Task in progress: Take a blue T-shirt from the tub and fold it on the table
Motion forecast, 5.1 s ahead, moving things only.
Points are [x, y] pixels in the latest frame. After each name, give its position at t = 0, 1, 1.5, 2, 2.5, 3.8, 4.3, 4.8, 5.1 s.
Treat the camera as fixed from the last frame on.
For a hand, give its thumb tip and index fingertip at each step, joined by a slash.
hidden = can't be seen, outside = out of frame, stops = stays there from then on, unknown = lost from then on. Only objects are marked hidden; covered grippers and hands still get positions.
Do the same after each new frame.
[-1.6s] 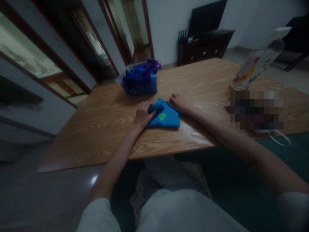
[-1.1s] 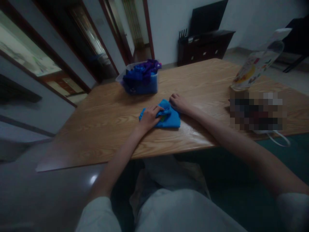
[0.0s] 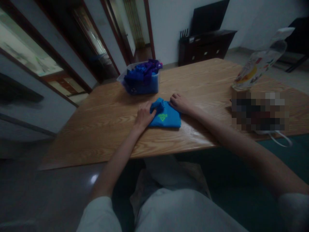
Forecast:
blue T-shirt with green logo: [163, 114] [158, 113] [159, 113] [156, 112] [159, 113] [159, 113] [160, 114] stops
left hand: [155, 109]/[155, 106] [146, 105]/[145, 103] [146, 105]/[144, 104] [145, 105]/[146, 106] [147, 103]/[146, 108] [147, 104]/[146, 108] [151, 107]/[148, 103] [161, 114]/[164, 110] [164, 116]/[167, 113]
right hand: [168, 103]/[169, 101] [168, 103]/[169, 102] [165, 98]/[166, 100] [151, 125]/[152, 125] [168, 101]/[169, 102] [172, 103]/[170, 102] [170, 104]/[168, 104] [167, 105]/[167, 105] [167, 106]/[167, 105]

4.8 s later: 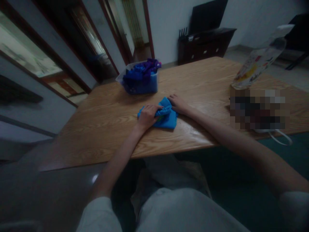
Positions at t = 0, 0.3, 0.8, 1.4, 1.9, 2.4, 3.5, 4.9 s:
left hand: [160, 114]/[163, 110] [163, 116]/[167, 113] [148, 105]/[145, 105] [152, 107]/[152, 104] [160, 113]/[163, 110] [145, 106]/[144, 107] stops
right hand: [166, 105]/[166, 105] [167, 105]/[167, 105] [167, 103]/[166, 104] [167, 103]/[166, 104] [167, 105]/[167, 104] [167, 103]/[166, 104] [158, 110]/[156, 111] [155, 115]/[155, 116]

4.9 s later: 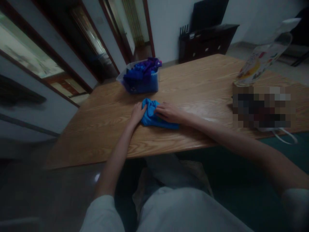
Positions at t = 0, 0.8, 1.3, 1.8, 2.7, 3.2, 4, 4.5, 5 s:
left hand: [146, 104]/[146, 106] [148, 105]/[146, 109] [150, 104]/[150, 103] [164, 113]/[164, 109] [149, 104]/[146, 105] [162, 116]/[166, 112] [147, 105]/[145, 106] stops
right hand: [156, 114]/[156, 115] [169, 102]/[169, 103] [169, 103]/[169, 103] [170, 103]/[169, 104] [169, 103]/[169, 104] [170, 104]/[168, 104] [169, 102]/[169, 103] [168, 103]/[169, 103] [160, 112]/[161, 111]

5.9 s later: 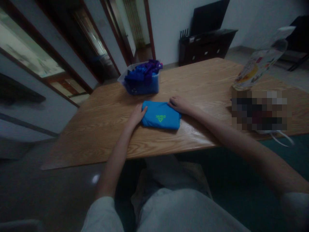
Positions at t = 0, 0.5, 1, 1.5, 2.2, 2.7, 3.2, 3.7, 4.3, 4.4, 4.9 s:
left hand: [147, 106]/[146, 106] [147, 106]/[147, 106] [147, 106]/[146, 105] [149, 107]/[147, 107] [167, 116]/[166, 114] [152, 105]/[150, 104] [155, 108]/[153, 106] [162, 115]/[166, 112] [152, 107]/[150, 106] stops
right hand: [168, 104]/[170, 105] [159, 112]/[160, 112] [164, 106]/[165, 106] [169, 105]/[171, 106] [170, 105]/[171, 105] [169, 105]/[171, 105] [169, 105]/[171, 105] [170, 105]/[171, 105] [169, 105]/[171, 105] stops

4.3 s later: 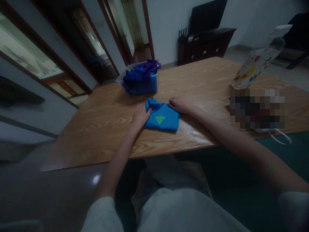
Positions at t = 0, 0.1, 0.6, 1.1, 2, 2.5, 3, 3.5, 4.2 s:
right hand: [168, 104]/[170, 105] [168, 104]/[170, 105] [166, 104]/[170, 105] [156, 114]/[157, 114] [169, 104]/[172, 105] [164, 101]/[165, 104] [154, 118]/[157, 118] [169, 105]/[172, 105] [169, 105]/[171, 105]

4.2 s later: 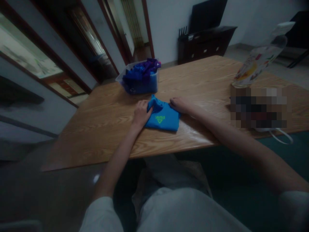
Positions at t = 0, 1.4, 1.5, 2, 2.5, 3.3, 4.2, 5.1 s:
left hand: [152, 106]/[152, 104] [148, 105]/[146, 106] [148, 105]/[147, 106] [165, 117]/[170, 114] [156, 106]/[156, 103] [147, 105]/[147, 106] stops
right hand: [169, 104]/[171, 104] [169, 104]/[170, 104] [169, 104]/[170, 104] [171, 105]/[170, 104] [169, 104]/[171, 104] [166, 103]/[171, 106] [156, 117]/[155, 112] [166, 103]/[169, 102]

